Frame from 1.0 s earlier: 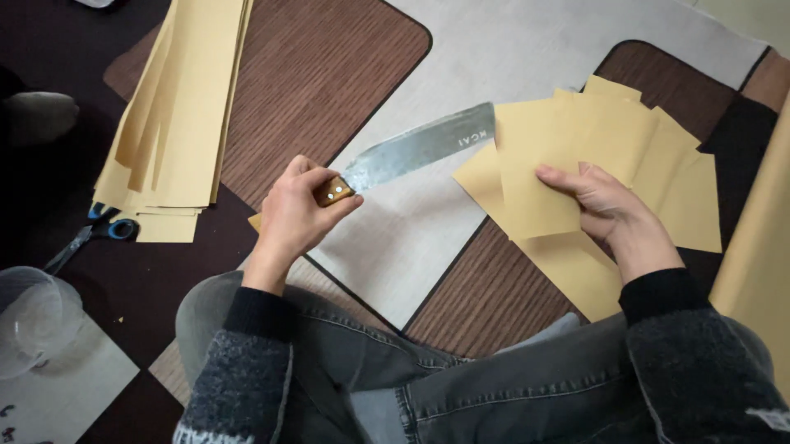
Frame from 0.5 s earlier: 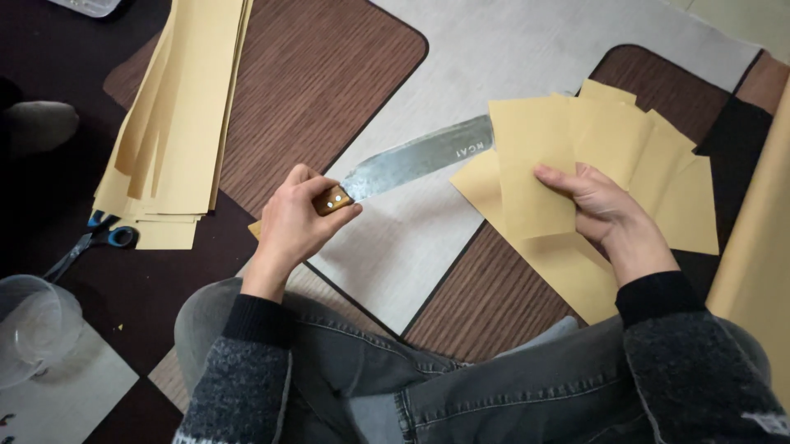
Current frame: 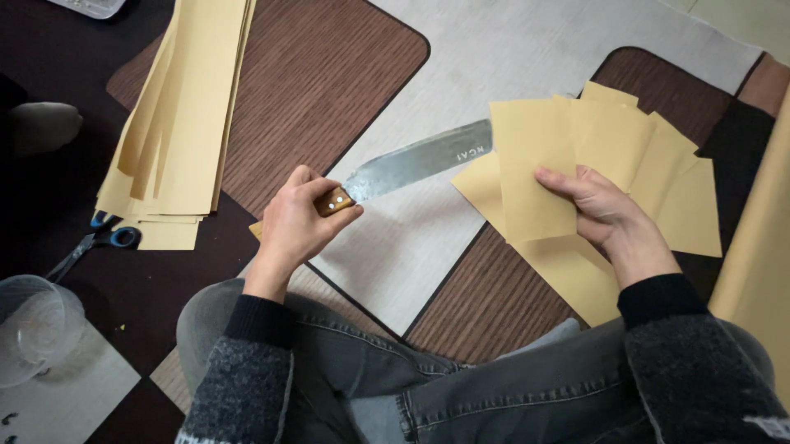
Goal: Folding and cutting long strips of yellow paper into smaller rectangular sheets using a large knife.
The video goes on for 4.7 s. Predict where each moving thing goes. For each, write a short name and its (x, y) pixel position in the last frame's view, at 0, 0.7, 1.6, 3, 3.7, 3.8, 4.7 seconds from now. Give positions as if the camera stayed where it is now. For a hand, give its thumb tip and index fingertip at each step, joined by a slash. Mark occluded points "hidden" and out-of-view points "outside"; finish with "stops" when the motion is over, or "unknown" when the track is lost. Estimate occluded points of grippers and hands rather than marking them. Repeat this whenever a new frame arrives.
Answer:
large knife with wooden handle: (378, 176) (401, 187) (403, 188) (378, 184) (408, 191) (402, 188) (409, 191)
folded yellow paper sheet: (535, 169) (493, 193) (496, 205) (505, 199) (483, 213) (488, 208) (485, 215)
left hand: (354, 215)/(340, 191) (381, 220)/(369, 197) (381, 219)/(371, 196) (358, 217)/(346, 189) (386, 221)/(377, 196) (380, 219)/(371, 194) (390, 220)/(380, 197)
right hand: (545, 177)/(538, 174) (500, 205)/(501, 199) (498, 215)/(503, 206) (509, 210)/(513, 207) (487, 225)/(490, 216) (492, 220)/(495, 213) (488, 226)/(491, 220)

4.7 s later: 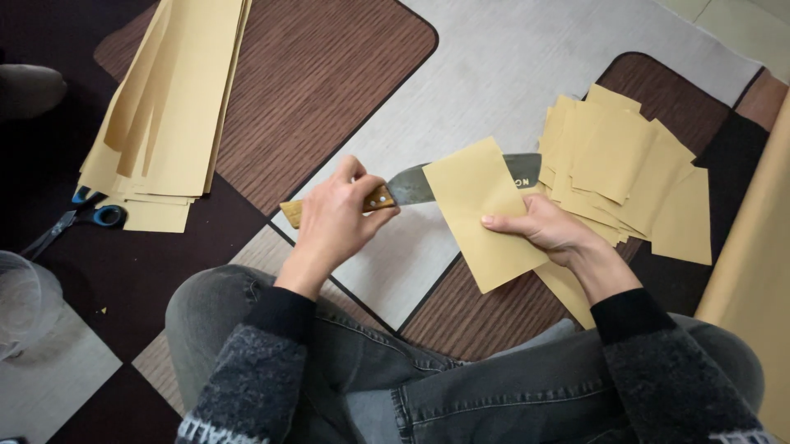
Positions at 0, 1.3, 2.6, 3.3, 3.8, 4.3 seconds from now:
large knife with wooden handle: (412, 185) (387, 180) (420, 191) (395, 183) (349, 145) (332, 166)
folded yellow paper sheet: (486, 213) (508, 207) (484, 230) (493, 229) (492, 211) (496, 197)
left hand: (392, 214)/(383, 190) (365, 210)/(357, 185) (398, 221)/(393, 196) (371, 211)/(364, 185) (341, 181)/(324, 169) (342, 192)/(319, 163)
right hand: (489, 225)/(492, 219) (512, 219)/(514, 213) (488, 241)/(492, 234) (497, 240)/(500, 236) (494, 221)/(500, 220) (495, 208)/(500, 205)

